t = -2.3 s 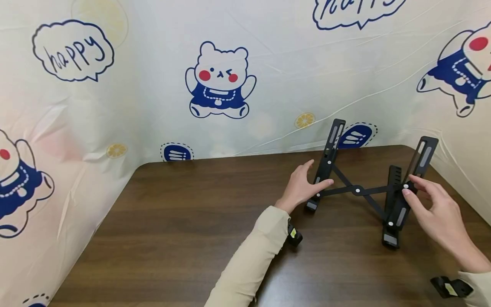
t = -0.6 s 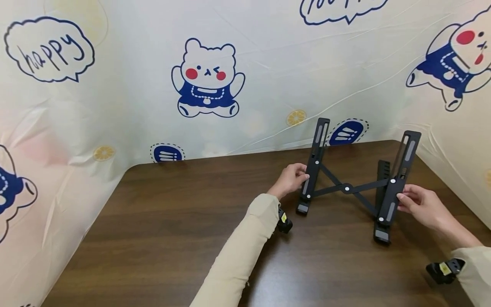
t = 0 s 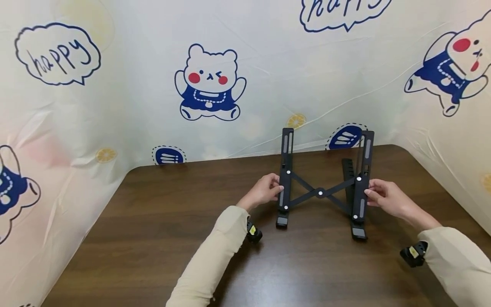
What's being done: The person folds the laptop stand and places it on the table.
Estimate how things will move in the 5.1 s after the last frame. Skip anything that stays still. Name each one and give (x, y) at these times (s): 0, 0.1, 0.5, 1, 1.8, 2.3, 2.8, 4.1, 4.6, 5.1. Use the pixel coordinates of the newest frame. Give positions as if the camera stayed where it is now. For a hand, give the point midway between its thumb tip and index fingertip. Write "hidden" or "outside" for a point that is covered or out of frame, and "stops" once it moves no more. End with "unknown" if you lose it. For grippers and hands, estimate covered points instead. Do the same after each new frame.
black folding laptop stand: (320, 193) (311, 193) (294, 192) (278, 192) (268, 190) (267, 187) (267, 181) stops
left hand: (275, 187) (268, 188) (250, 191) (235, 191) (225, 190) (226, 189) (232, 187) (247, 189) (252, 189) (255, 191)
right hand: (357, 192) (349, 191) (328, 188) (311, 185) (299, 183) (297, 183) (294, 184) (282, 187) (277, 188) (271, 189)

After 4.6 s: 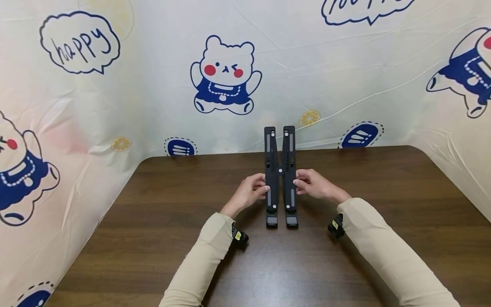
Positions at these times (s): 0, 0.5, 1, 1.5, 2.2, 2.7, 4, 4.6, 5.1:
black folding laptop stand: (281, 172) (280, 173) (280, 173) (280, 173) (280, 173) (281, 175) (294, 180) stops
left hand: (263, 185) (266, 187) (263, 180) (280, 208) (283, 228) (278, 230) (254, 223) (252, 220) (250, 214)
right hand: (289, 184) (283, 185) (286, 167) (279, 124) (270, 128) (274, 130) (311, 142) stops

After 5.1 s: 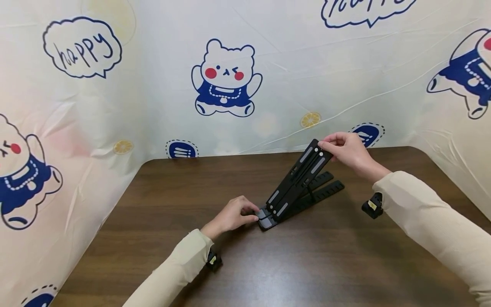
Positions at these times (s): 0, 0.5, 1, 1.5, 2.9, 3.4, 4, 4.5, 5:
left hand: (251, 216) (253, 219) (253, 218) (251, 210) (253, 197) stops
right hand: (313, 145) (313, 144) (313, 145) (317, 146) (329, 153) (328, 150) (342, 155) (338, 185) (339, 193)

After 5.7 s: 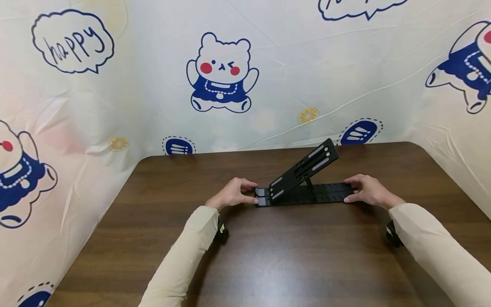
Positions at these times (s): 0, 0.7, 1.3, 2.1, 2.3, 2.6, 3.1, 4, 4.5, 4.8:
black folding laptop stand: (302, 175) (301, 177) (297, 175) (293, 178) (292, 179) (290, 180) (287, 183) stops
left hand: (250, 194) (250, 192) (248, 182) (249, 174) (250, 173) (251, 172) (252, 170) (260, 166) (264, 166) (265, 166)
right hand: (338, 192) (340, 199) (338, 210) (333, 227) (330, 232) (327, 235) (320, 243) (307, 250) (300, 254) (297, 255)

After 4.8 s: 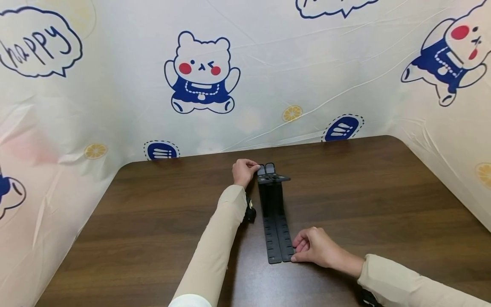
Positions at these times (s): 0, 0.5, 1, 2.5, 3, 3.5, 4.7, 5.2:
black folding laptop stand: (272, 185) (272, 186) (271, 186) (269, 177) (269, 174) (268, 172) (271, 183) (271, 187)
left hand: (251, 166) (251, 166) (246, 184) (254, 180) (253, 173) (253, 168) (254, 181) (254, 185)
right hand: (286, 255) (285, 247) (276, 196) (273, 181) (272, 174) (272, 167) (274, 178) (275, 182)

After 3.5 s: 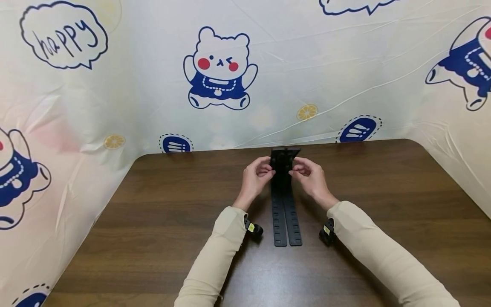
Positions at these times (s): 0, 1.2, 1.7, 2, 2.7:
black folding laptop stand: (282, 171) (284, 182) (284, 186) (284, 188) (285, 192)
left hand: (266, 165) (266, 178) (267, 183) (267, 183) (267, 189)
right hand: (285, 166) (287, 176) (288, 181) (288, 183) (288, 188)

